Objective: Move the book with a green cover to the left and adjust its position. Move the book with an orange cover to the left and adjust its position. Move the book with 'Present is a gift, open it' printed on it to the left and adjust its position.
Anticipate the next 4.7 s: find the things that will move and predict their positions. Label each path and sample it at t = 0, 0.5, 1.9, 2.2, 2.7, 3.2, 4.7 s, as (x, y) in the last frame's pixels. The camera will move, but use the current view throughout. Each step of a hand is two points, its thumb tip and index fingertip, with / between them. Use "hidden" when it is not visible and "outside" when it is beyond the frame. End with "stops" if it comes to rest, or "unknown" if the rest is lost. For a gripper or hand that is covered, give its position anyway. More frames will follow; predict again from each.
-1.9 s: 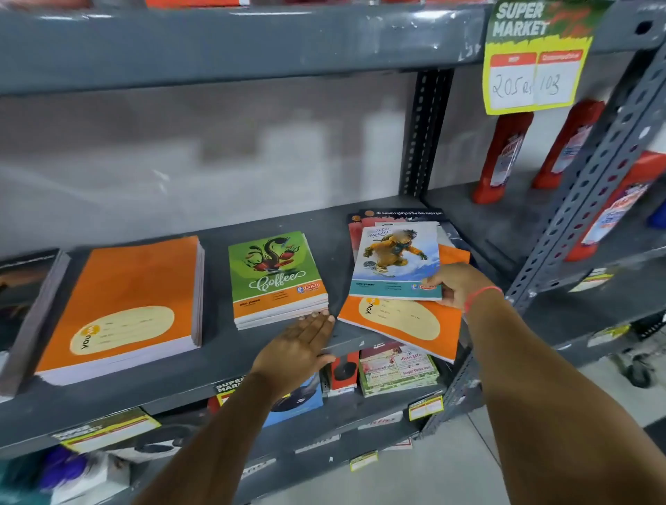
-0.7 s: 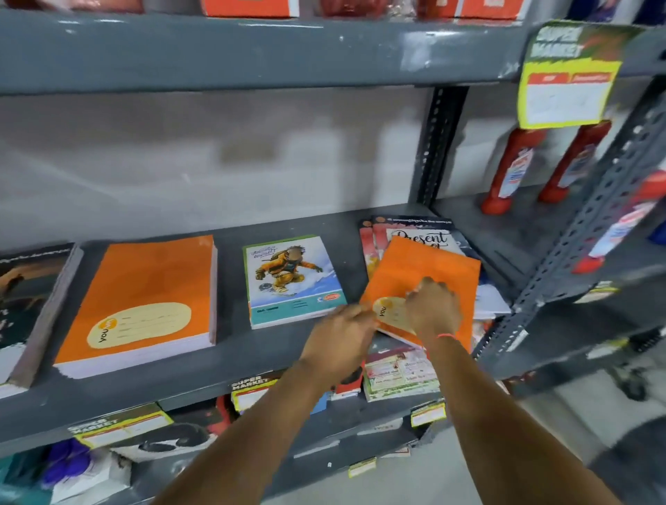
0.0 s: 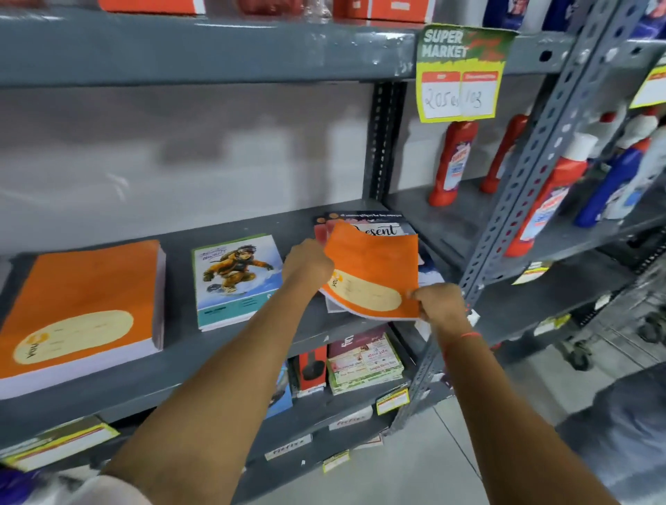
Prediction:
orange notebook with oval label: (371, 271) (135, 261) (77, 314) stops
'Present is a gift, open it' notebook: (377, 228) (377, 228) (364, 255) (387, 255) (394, 252) (226, 238) outside
left hand: (316, 262)/(318, 266) (47, 290)/(41, 303) (324, 279)/(330, 283) (352, 283)/(350, 283) (345, 274)/(343, 270) (180, 283)/(178, 276) outside
right hand: (409, 297)/(419, 302) (196, 271)/(195, 269) (376, 265)/(384, 261) (425, 284)/(435, 278) (432, 268)/(438, 270) (298, 247)/(299, 237) (40, 303)/(55, 287)

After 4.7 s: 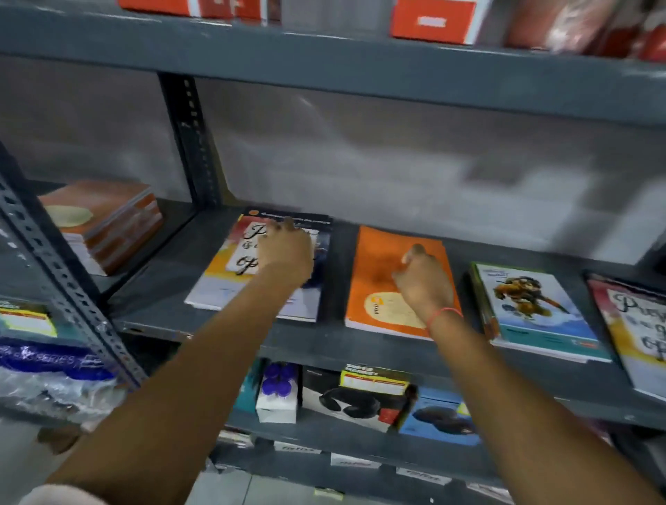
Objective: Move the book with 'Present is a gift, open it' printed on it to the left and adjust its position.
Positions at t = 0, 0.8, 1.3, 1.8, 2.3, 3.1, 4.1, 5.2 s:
'Present is a gift, open it' notebook: (262, 262) (403, 274) (403, 274) (403, 274) (403, 274) hidden hidden hidden
'Present is a gift, open it' notebook: (637, 331) outside outside outside (353, 240) (257, 263) (254, 260) (262, 258)
left hand: (294, 255)/(292, 238) outside/(647, 366) (650, 371)/(655, 371) (592, 322)/(609, 321) (280, 264)/(286, 257) (211, 264)/(206, 269) (188, 258)/(211, 256) (204, 303)/(202, 275)
right hand: (404, 269)/(408, 260) outside outside outside (407, 282)/(419, 276) (309, 279)/(316, 279) (299, 282)/(319, 268) (297, 315)/(315, 286)

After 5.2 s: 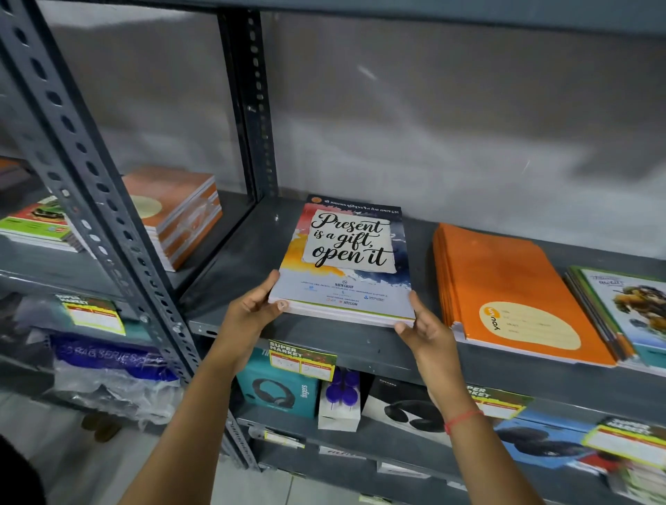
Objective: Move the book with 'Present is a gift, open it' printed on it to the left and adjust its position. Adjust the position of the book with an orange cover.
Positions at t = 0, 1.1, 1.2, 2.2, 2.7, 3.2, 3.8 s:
left hand: (285, 306)/(280, 274) (283, 297)/(278, 274) (282, 298)/(278, 276) (282, 300)/(277, 275) (280, 300)/(276, 277) (406, 316)/(410, 283) (483, 335)/(458, 300)
right hand: (392, 324)/(407, 290) (397, 314)/(409, 291) (398, 318)/(409, 294) (398, 313)/(410, 289) (398, 315)/(408, 295) (592, 327)/(613, 299) (578, 356)/(577, 320)

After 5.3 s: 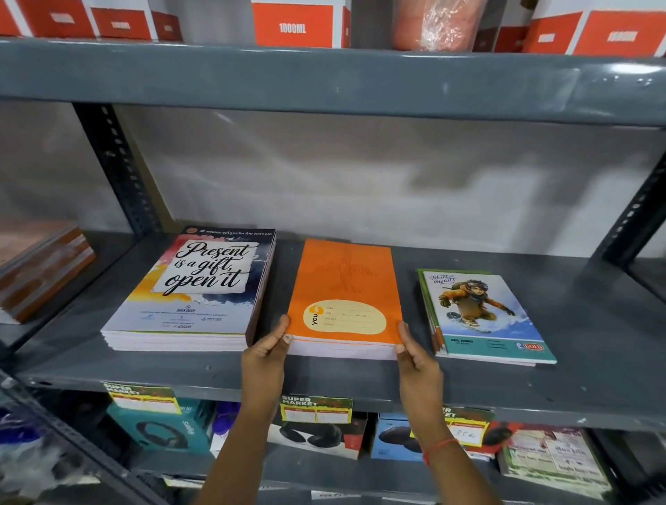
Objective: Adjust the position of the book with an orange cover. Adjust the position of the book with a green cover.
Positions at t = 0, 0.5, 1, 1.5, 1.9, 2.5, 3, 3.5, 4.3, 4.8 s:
small teal-green notebook with snowboarding monkey: (482, 312) (482, 312) (482, 312) (482, 312) (482, 312) (462, 311) (458, 309) stops
left hand: (292, 336)/(287, 316) (288, 341)/(286, 319) (288, 341)/(287, 320) (283, 343)/(281, 322) (458, 364)/(457, 325) (459, 358)/(439, 323) (446, 349)/(434, 324) (442, 346)/(431, 325) (435, 346)/(430, 327) (443, 350)/(426, 316)
right hand: (395, 346)/(398, 323) (390, 346)/(396, 324) (391, 349)/(398, 325) (405, 355)/(409, 325) (569, 344)/(577, 322) (535, 364)/(533, 327) (533, 356)/(529, 327) (532, 357)/(529, 331) (537, 356)/(532, 332) (527, 363)/(540, 326)

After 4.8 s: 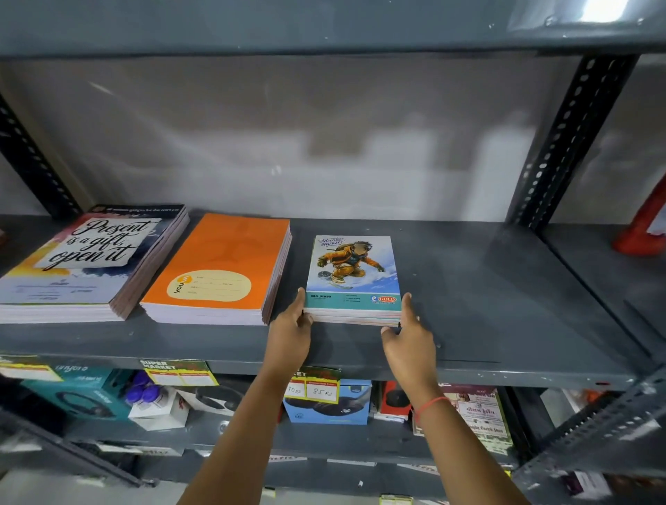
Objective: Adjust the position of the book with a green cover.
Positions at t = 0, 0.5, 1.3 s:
left hand: (307, 314)/(297, 282) (306, 315)/(298, 283) (297, 265)/(310, 268)
right hand: (387, 323)/(407, 288) (389, 324)/(401, 287) (394, 277)/(381, 271)

